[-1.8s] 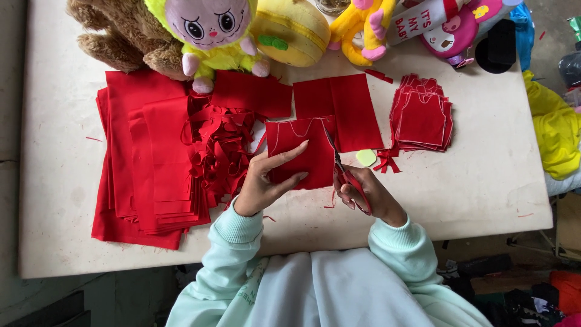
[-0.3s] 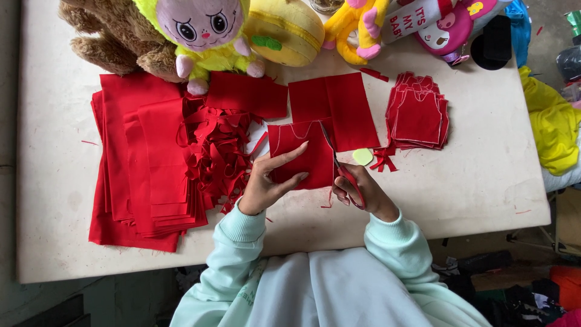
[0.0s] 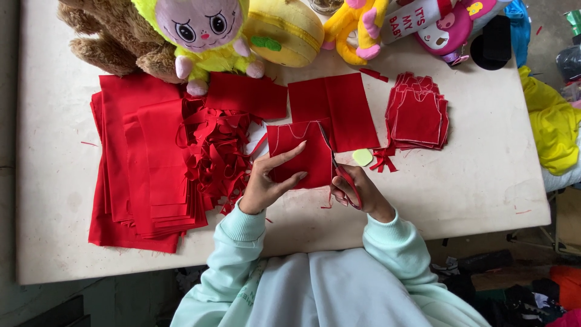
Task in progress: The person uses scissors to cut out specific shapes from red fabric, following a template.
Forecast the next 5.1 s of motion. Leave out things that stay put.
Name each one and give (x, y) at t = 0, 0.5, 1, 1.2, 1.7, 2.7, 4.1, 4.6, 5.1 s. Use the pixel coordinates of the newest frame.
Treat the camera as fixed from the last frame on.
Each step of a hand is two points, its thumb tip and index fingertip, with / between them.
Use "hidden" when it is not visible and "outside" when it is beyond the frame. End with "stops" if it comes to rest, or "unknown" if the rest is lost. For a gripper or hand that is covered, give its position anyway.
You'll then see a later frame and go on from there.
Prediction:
red fabric piece with chalk outline: (300, 155) (301, 157) (303, 157) (303, 156) (302, 158) (295, 143) (289, 134) stops
left hand: (309, 175)/(307, 144) (309, 175)/(309, 145) (309, 176)/(309, 146) (309, 176)/(310, 145) (307, 177)/(308, 147) (293, 157)/(278, 126) (306, 153)/(294, 134) (305, 160)/(296, 142) (303, 157)/(292, 139)

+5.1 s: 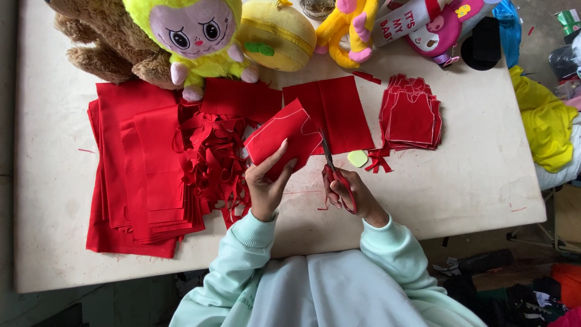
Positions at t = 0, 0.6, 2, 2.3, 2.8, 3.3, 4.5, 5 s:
red-handled scissors: (333, 172) (334, 174) (335, 175) (336, 176) (344, 180) (346, 183) stops
red fabric piece with chalk outline: (283, 139) (279, 138) (281, 141) (281, 140) (284, 144) (288, 148) stops
left hand: (297, 160)/(286, 142) (291, 160)/(280, 138) (292, 163)/(285, 141) (290, 162)/(282, 137) (289, 168)/(286, 141) (289, 172)/(292, 147) stops
right hand: (329, 183)/(328, 193) (328, 185)/(334, 196) (332, 187)/(333, 197) (333, 188)/(335, 197) (341, 197)/(350, 202) (351, 203)/(351, 204) (352, 202)/(350, 207) (351, 206)/(356, 208)

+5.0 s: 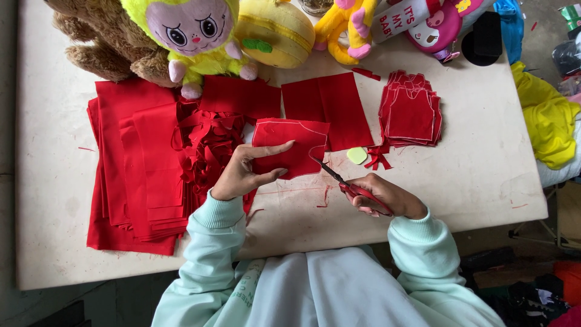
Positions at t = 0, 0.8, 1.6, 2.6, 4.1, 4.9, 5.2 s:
red-handled scissors: (345, 183) (345, 186) (344, 185) (342, 183) (339, 172) stops
red fabric piece with chalk outline: (290, 148) (292, 151) (294, 152) (294, 151) (298, 143) (303, 145) (305, 146)
left hand: (287, 173)/(290, 145) (286, 177)/(293, 150) (290, 178)/(298, 151) (293, 176)/(298, 145) (301, 164)/(297, 135) (306, 169)/(299, 141) (309, 170)/(298, 139)
right hand: (350, 203)/(355, 205) (351, 204)/(353, 207) (350, 205)/(350, 207) (348, 203)/(348, 206) (346, 186)/(332, 196) (346, 182)/(331, 192) (342, 180)/(327, 192)

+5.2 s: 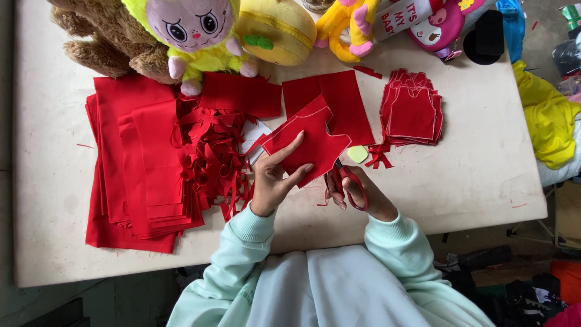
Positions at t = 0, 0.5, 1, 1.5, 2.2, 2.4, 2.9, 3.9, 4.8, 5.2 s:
red fabric piece with chalk outline: (307, 144) (309, 146) (313, 147) (318, 150) (317, 155) (316, 155) (319, 159) (319, 158) (320, 160) (326, 148)
left hand: (310, 169)/(299, 137) (313, 173)/(301, 140) (312, 167)/(303, 141) (309, 165)/(303, 145) (309, 174)/(308, 141) (308, 175)/(305, 136) (310, 179)/(307, 138) (313, 180)/(309, 138) (315, 182)/(313, 140) (307, 169)/(289, 131)
right hand: (344, 178)/(329, 191) (344, 176)/(327, 190) (342, 175)/(327, 189) (342, 174)/(325, 189) (339, 179)/(329, 193) (337, 180)/(330, 196) (337, 179)/(328, 190) (334, 177)/(330, 193) (337, 175)/(331, 188) (344, 165)/(338, 185)

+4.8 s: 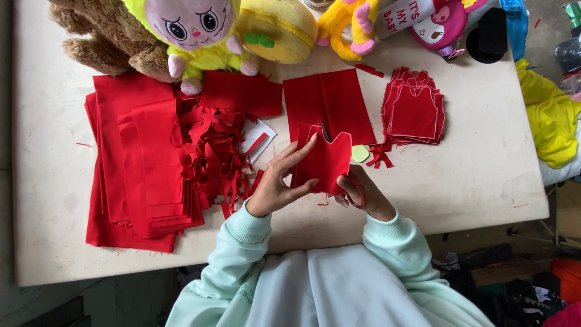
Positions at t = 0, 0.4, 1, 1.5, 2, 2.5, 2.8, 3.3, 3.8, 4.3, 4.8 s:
red fabric piece with chalk outline: (321, 160) (327, 148) (312, 147) (311, 149) (300, 149) (293, 148) (295, 150) (293, 151) stops
left hand: (316, 182)/(314, 140) (308, 169)/(290, 131) (306, 152)/(288, 128) (306, 158)/(290, 136) (293, 152)/(279, 132) (287, 149)/(273, 127) (289, 154)/(278, 132) (287, 153)/(278, 132) stops
right hand: (338, 175)/(332, 189) (345, 165)/(339, 185) (334, 176)/(325, 193) (338, 175)/(324, 185) (336, 177)/(325, 185) (337, 180)/(326, 186) (337, 182)/(327, 187) (340, 181)/(329, 187) (339, 182)/(330, 188) (336, 181)/(332, 188) (332, 179)/(333, 191)

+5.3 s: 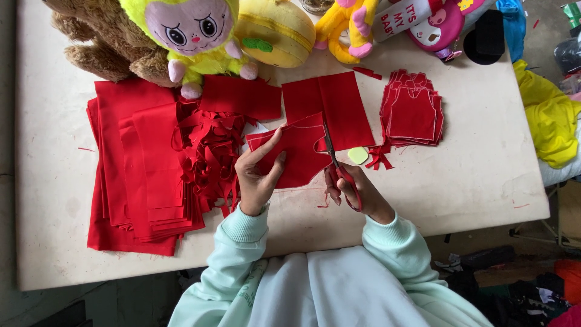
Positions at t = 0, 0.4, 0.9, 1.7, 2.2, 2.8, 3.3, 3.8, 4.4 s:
red-handled scissors: (337, 166) (336, 164) (336, 160) (330, 160) (326, 173) (331, 173) (331, 173) (331, 174) (333, 177)
red fabric piece with chalk outline: (290, 153) (292, 155) (294, 139) (307, 137) (298, 136) (280, 131) (279, 131) (277, 132) (273, 128)
left hand: (284, 154)/(278, 133) (286, 156)/(280, 134) (272, 140)/(257, 114) (289, 153)/(285, 142) (289, 140)/(280, 121) (291, 145)/(271, 124) (290, 144)/(270, 124) (291, 143)/(270, 122) (289, 143)/(270, 119)
right hand: (339, 182)/(328, 190) (337, 180)/(332, 188) (331, 169)/(334, 186) (327, 166)/(323, 181) (322, 188)/(319, 198) (335, 193)/(321, 197) (335, 193)/(323, 197) (334, 195)/(325, 201) (335, 199)/(334, 203)

